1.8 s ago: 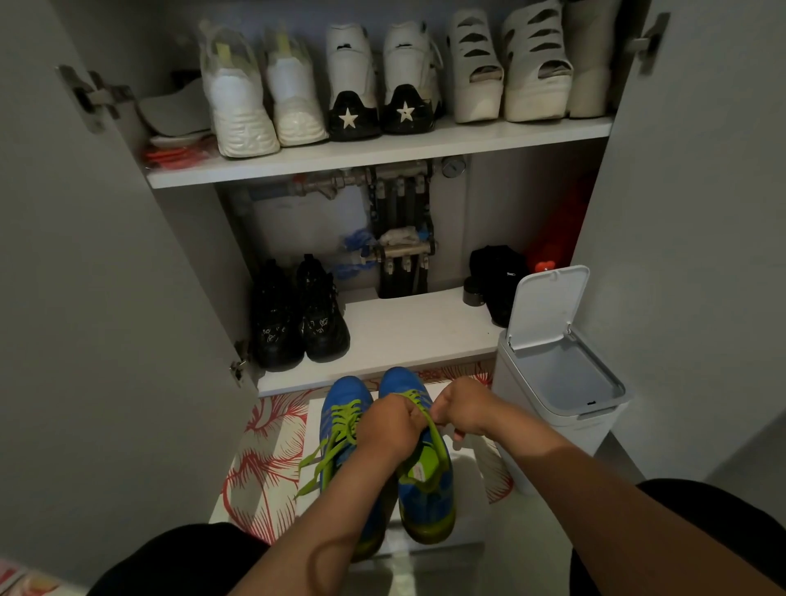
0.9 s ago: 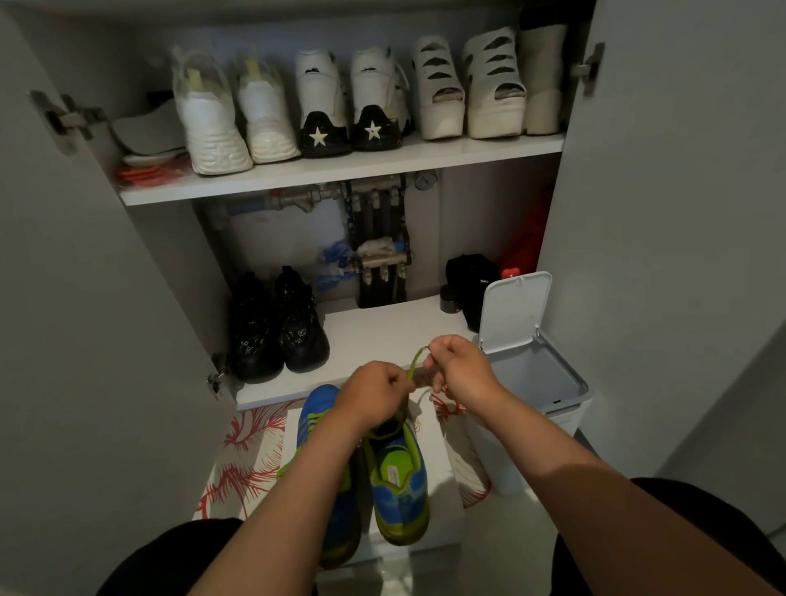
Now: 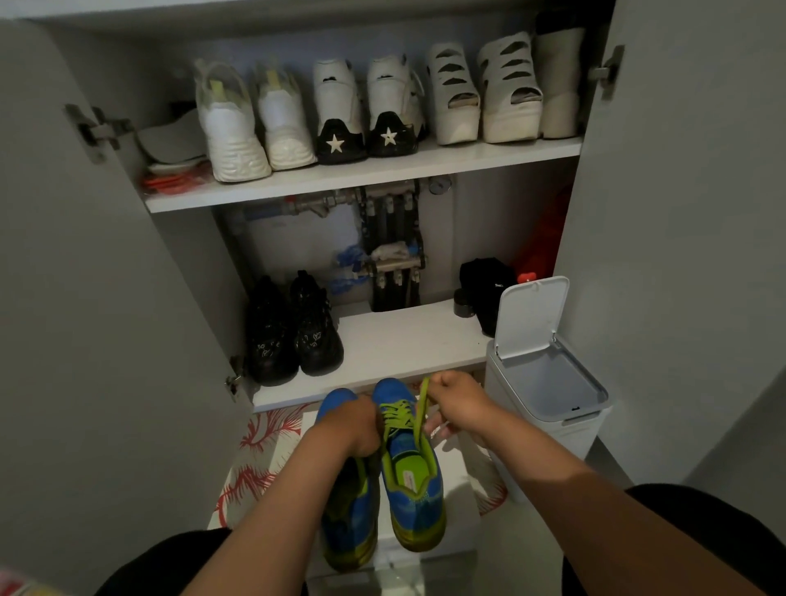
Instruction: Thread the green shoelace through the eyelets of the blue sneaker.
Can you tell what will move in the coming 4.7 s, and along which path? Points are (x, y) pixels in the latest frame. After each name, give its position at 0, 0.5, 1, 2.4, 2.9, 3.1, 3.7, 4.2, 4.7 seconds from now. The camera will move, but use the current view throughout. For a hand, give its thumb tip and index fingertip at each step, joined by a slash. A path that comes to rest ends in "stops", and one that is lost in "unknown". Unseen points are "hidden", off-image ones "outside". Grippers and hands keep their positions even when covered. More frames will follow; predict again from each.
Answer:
left hand: (372, 436)/(372, 431) (340, 411)/(339, 418) (370, 425)/(379, 427) (376, 423)/(385, 429) (373, 412)/(379, 414) (371, 424)/(383, 427) (377, 415)/(378, 407) (372, 412)/(380, 421) (377, 414)/(381, 399)
right hand: (428, 386)/(422, 396) (456, 414)/(461, 412) (417, 418)/(409, 418) (426, 417)/(426, 425) (416, 402)/(414, 405) (420, 413)/(417, 420) (414, 405)/(415, 403) (417, 412)/(416, 415) (416, 403)/(414, 398)

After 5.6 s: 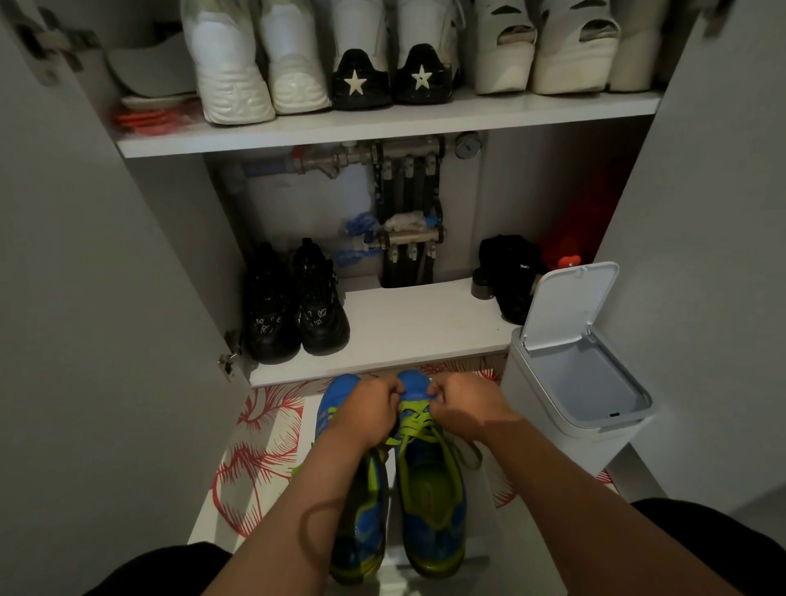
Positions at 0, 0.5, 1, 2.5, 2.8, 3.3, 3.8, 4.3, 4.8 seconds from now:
blue sneaker with green laces: (429, 473) (428, 473) (423, 472) (425, 466) (425, 465) (424, 464) (424, 456) (424, 456) (419, 447)
left hand: (390, 394)/(400, 395) (385, 404)/(398, 401) (384, 398)/(385, 404) (391, 391)/(392, 398) (406, 409)/(410, 414) (386, 408)/(392, 412) (404, 404)/(404, 412) (398, 407)/(399, 416) (392, 388)/(391, 392)
right hand: (441, 400)/(429, 395) (437, 398)/(432, 399) (438, 394)/(433, 396) (439, 394)/(435, 398) (430, 408)/(430, 413) (441, 408)/(441, 410) (427, 406)/(424, 407) (429, 405)/(427, 410) (441, 390)/(442, 398)

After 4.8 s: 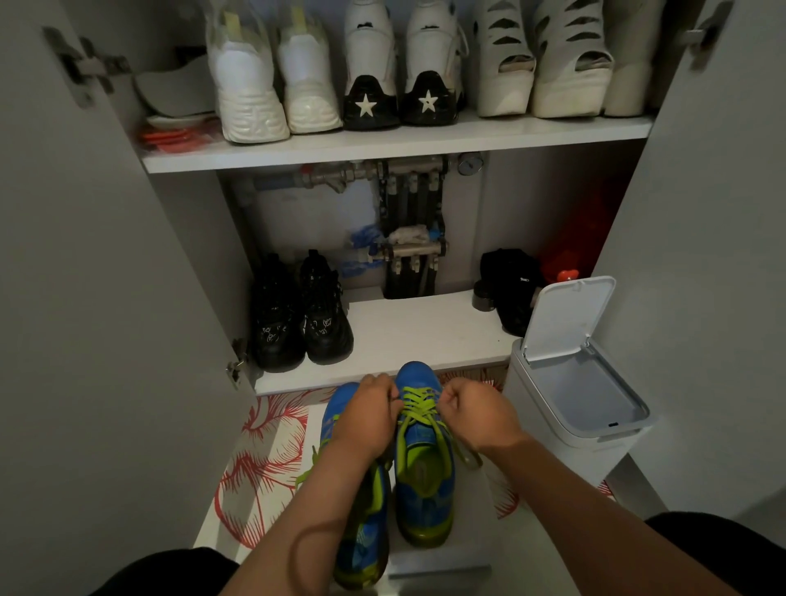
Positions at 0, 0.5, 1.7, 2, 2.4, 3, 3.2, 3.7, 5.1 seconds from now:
blue sneaker with green laces: (422, 453) (423, 453) (424, 459) (423, 457) (419, 460) (432, 465) (433, 466) (434, 475) (431, 485)
left hand: (397, 396)/(396, 399) (405, 415)/(419, 419) (413, 435)/(406, 420) (408, 438)/(402, 415) (413, 424)/(406, 413) (406, 428)/(402, 417) (416, 424)/(408, 419) (414, 426)/(401, 422) (332, 422)/(330, 413)
right hand: (445, 398)/(445, 406) (431, 407)/(428, 410) (421, 437)/(421, 423) (433, 430)/(435, 412) (427, 445)/(437, 432) (436, 432)/(450, 441) (432, 418)/(443, 415) (429, 451)/(447, 426) (483, 413)/(493, 424)

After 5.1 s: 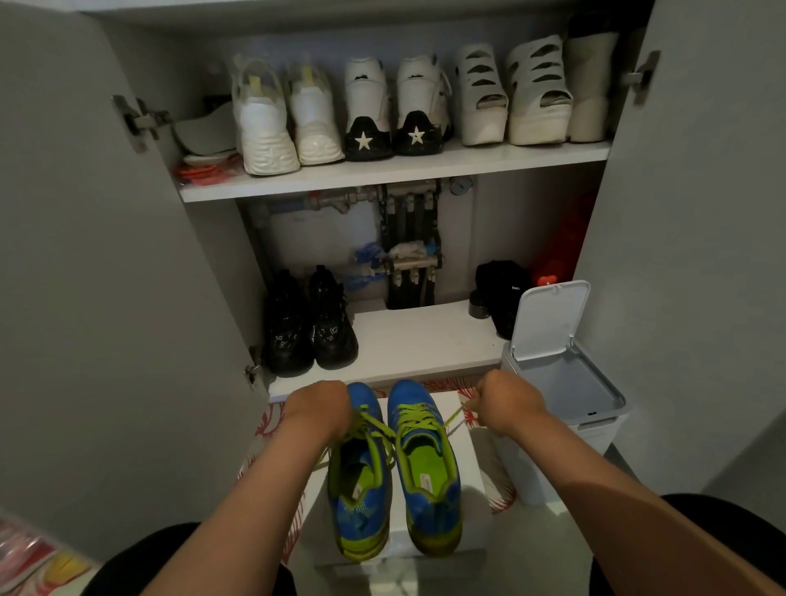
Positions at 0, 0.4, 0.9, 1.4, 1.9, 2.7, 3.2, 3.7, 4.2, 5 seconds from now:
left hand: (337, 411)/(336, 404) (364, 392)/(354, 412) (411, 368)/(392, 353) (410, 373)/(390, 331) (391, 365)/(405, 348) (421, 375)/(419, 357) (365, 377)/(368, 387) (361, 413)/(354, 402) (397, 419)/(381, 434) (379, 422)/(358, 432)
right hand: (471, 403)/(480, 412) (468, 391)/(469, 408) (408, 353)/(414, 345) (408, 345)/(404, 342) (404, 360)/(402, 380) (413, 366)/(409, 373) (421, 371)/(429, 390) (462, 420)/(459, 426) (442, 408)/(436, 417) (440, 410)/(440, 416)

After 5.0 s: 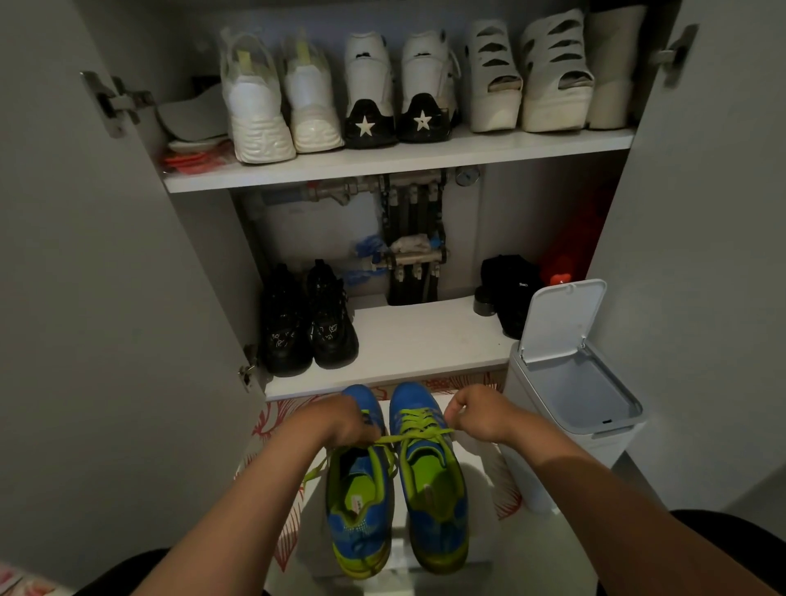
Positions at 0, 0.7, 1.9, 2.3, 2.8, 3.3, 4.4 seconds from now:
left hand: (380, 431)/(358, 441) (416, 403)/(409, 417) (441, 411)/(441, 418) (419, 403)/(409, 422) (416, 411)/(406, 421) (403, 409)/(400, 428) (396, 411)/(385, 422)
right hand: (446, 417)/(446, 424) (423, 389)/(422, 394) (433, 404)/(435, 400) (439, 427)/(431, 420) (425, 418)/(418, 411) (435, 422)/(434, 428) (455, 435)/(457, 443)

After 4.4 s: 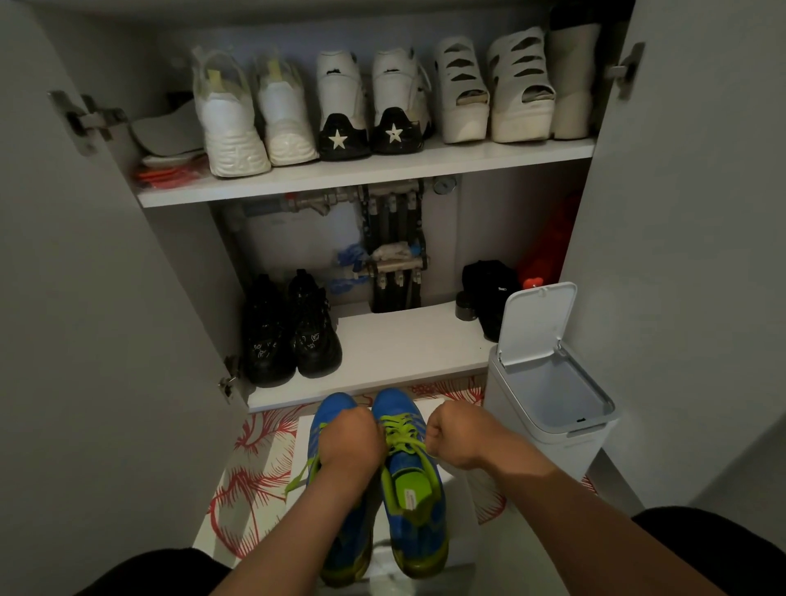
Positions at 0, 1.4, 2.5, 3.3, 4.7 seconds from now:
blue sneaker with green laces: (410, 482) (433, 466) (427, 456) stops
blue sneaker with green laces: (345, 489) (342, 493) (344, 504) stops
left hand: (375, 418)/(366, 430) (369, 424)/(362, 401) (298, 496)/(303, 489) (323, 459)/(318, 474) (317, 463)/(317, 478)
right hand: (433, 440)/(436, 448) (389, 410)/(386, 392) (361, 468)/(365, 471) (358, 450)/(364, 460) (362, 452)/(358, 463)

